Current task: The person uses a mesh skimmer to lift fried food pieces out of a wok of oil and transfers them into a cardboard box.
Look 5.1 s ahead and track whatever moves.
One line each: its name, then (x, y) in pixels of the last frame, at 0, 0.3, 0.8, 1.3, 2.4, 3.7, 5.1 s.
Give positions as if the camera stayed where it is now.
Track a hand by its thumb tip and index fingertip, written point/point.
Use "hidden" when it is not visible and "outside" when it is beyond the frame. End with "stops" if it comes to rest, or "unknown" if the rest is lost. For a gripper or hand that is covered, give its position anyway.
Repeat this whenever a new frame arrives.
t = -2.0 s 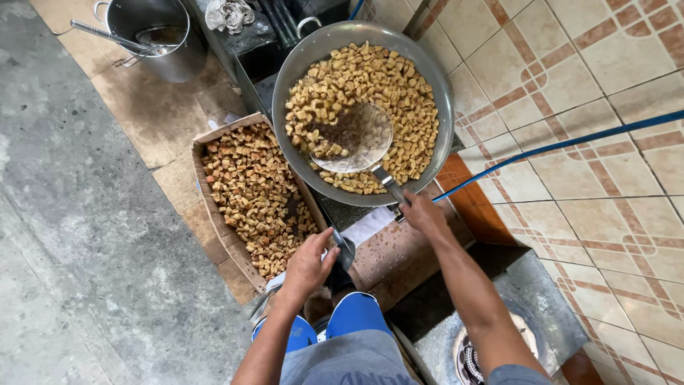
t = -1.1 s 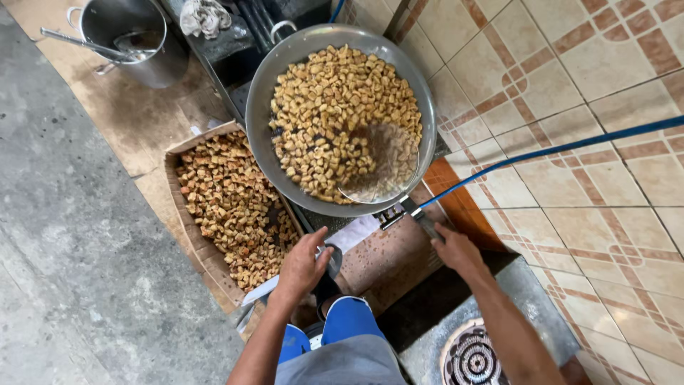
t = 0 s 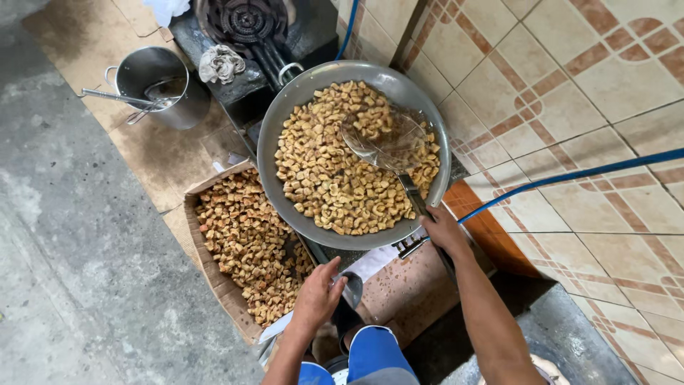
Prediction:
wire mesh skimmer with long handle: (399, 167) (364, 168) (355, 175) (370, 191) (426, 188) (358, 165) (365, 226)
left hand: (345, 280)/(337, 258) (335, 279)/(329, 258) (323, 280)/(317, 257) (329, 280)/(323, 258) (345, 273)/(339, 251) (313, 276)/(306, 254) (289, 315)/(285, 287)
right hand: (419, 215)/(426, 203) (387, 211)/(394, 198) (388, 226)/(391, 211) (418, 239)/(418, 225) (458, 244)/(467, 227) (390, 214)/(395, 199) (368, 285)/(368, 283)

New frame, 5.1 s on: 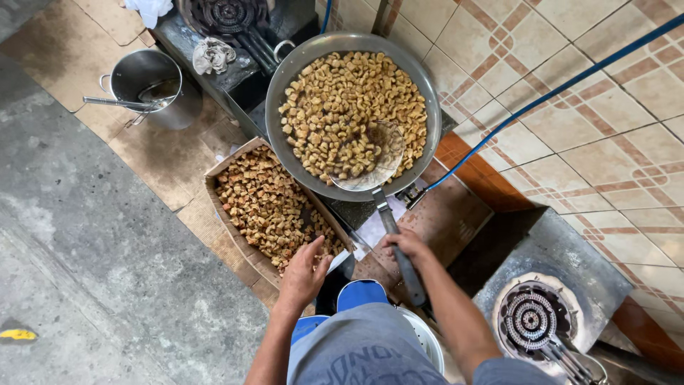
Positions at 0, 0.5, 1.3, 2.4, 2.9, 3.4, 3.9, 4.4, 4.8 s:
wire mesh skimmer with long handle: (375, 184) (421, 148) (373, 163) (394, 186) (340, 197) (323, 150) (318, 180) (330, 204) (289, 174)
left hand: (330, 258)/(321, 237) (331, 268)/(324, 247) (250, 223)/(257, 203) (225, 234)/(236, 213) (197, 181)/(218, 168) (174, 141)/(196, 132) (167, 140)/(191, 129) (167, 114)/(194, 109) (158, 73)/(187, 72)
right hand: (388, 236)/(387, 235) (423, 221)/(430, 214) (352, 218)/(354, 223) (361, 251)/(373, 252) (295, 214)/(300, 220) (266, 195)/(272, 204) (277, 213)/(285, 221) (254, 224)/(264, 231) (248, 161)/(245, 163)

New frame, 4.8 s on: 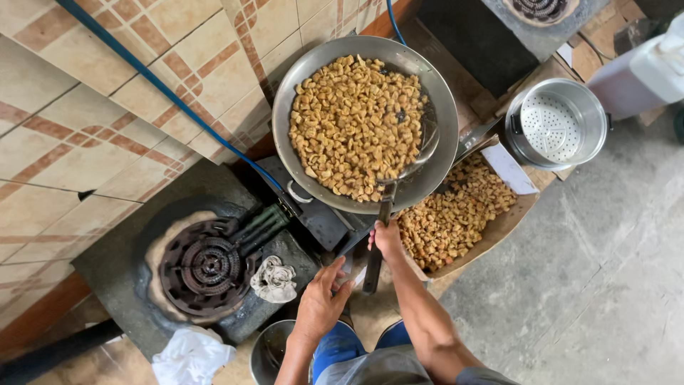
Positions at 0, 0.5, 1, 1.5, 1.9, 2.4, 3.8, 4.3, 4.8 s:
wire mesh skimmer with long handle: (395, 176) (375, 167) (393, 167) (441, 90) (413, 126) (406, 164) (405, 189) (418, 170) (434, 162)
left hand: (350, 285)/(341, 257) (340, 281)/(333, 254) (363, 261)/(351, 235) (400, 247)/(386, 224) (410, 245)/(396, 221) (397, 269)/(385, 243) (434, 261)/(423, 244) (426, 253)/(406, 242) (418, 254)/(402, 240)
right hand: (376, 219)/(378, 222) (388, 240)/(395, 235) (415, 216)/(416, 214) (482, 141)/(487, 135) (452, 161)/(458, 157) (456, 215)/(459, 219) (442, 244)/(447, 234) (487, 225)/(483, 203) (486, 220)/(486, 199)

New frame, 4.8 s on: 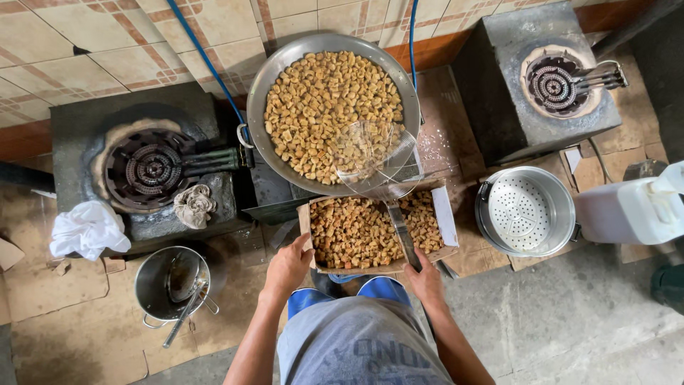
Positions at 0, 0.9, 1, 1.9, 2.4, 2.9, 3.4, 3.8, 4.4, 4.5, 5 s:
wire mesh skimmer with long handle: (386, 189) (408, 184) (410, 184) (411, 179) (414, 174) (427, 154) (429, 155) (431, 143) (438, 124) (437, 127) (438, 120)
left hand: (311, 252)/(307, 234) (366, 267)/(354, 251) (372, 269)/(360, 253) (373, 270)/(364, 253) (385, 266)/(376, 247) (428, 261)/(411, 248) (440, 252)/(423, 242) (445, 248)/(429, 236) (478, 213)/(458, 209) (481, 212)/(460, 208) (476, 216)/(455, 211)
right hand: (406, 265)/(418, 247) (445, 246)/(449, 225) (447, 244)/(450, 224) (443, 245)/(449, 225) (452, 233)/(454, 213) (475, 207)/(473, 186) (478, 206)/(476, 187) (479, 194)/(477, 175) (497, 157)/(488, 141) (495, 159)/(486, 143) (491, 152)/(483, 136)

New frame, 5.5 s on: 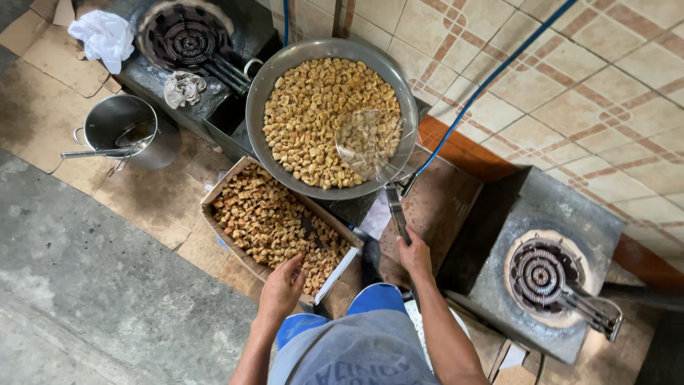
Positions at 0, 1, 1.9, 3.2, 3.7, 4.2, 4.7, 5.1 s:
wire mesh skimmer with long handle: (386, 178) (383, 121) (347, 116) (351, 155) (362, 161) (384, 163) (408, 158) (393, 134)
left hand: (305, 272)/(299, 254) (367, 219)/(354, 206) (353, 241)/(340, 230) (342, 259)/(331, 246) (351, 254)/(340, 241) (365, 242)/(355, 229) (374, 243)/(364, 230) (377, 232)/(367, 218)
right hand: (398, 237)/(408, 225) (416, 160)/(417, 151) (389, 147)/(388, 135) (399, 186)/(397, 170) (410, 188)/(408, 175) (431, 189)/(427, 175) (459, 193)/(458, 179) (428, 172)/(431, 164)

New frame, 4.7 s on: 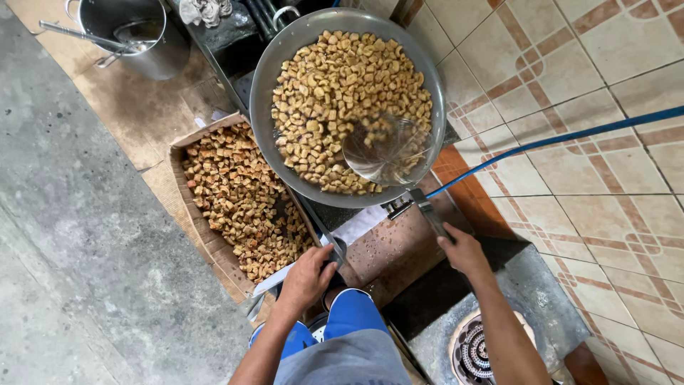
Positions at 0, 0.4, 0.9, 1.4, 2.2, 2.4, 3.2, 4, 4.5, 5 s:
wire mesh skimmer with long handle: (406, 180) (401, 149) (386, 121) (361, 117) (354, 157) (357, 169) (414, 174) (407, 125) (358, 122) (349, 150)
left hand: (334, 264)/(329, 245) (341, 256)/(336, 235) (331, 254)/(325, 234) (319, 255)/(314, 234) (291, 268)/(287, 248) (293, 267)/(290, 247) (320, 257)/(315, 236) (331, 255)/(324, 236) (322, 257)/(315, 239) (303, 266)/(298, 246)
right hand: (442, 238)/(447, 222) (420, 204)/(427, 195) (405, 170)/(411, 158) (389, 171)/(395, 158) (390, 216)/(395, 197) (387, 221)/(393, 205) (448, 237)/(456, 219) (431, 184)/(436, 176) (389, 174)/(395, 161) (380, 199)/(386, 184)

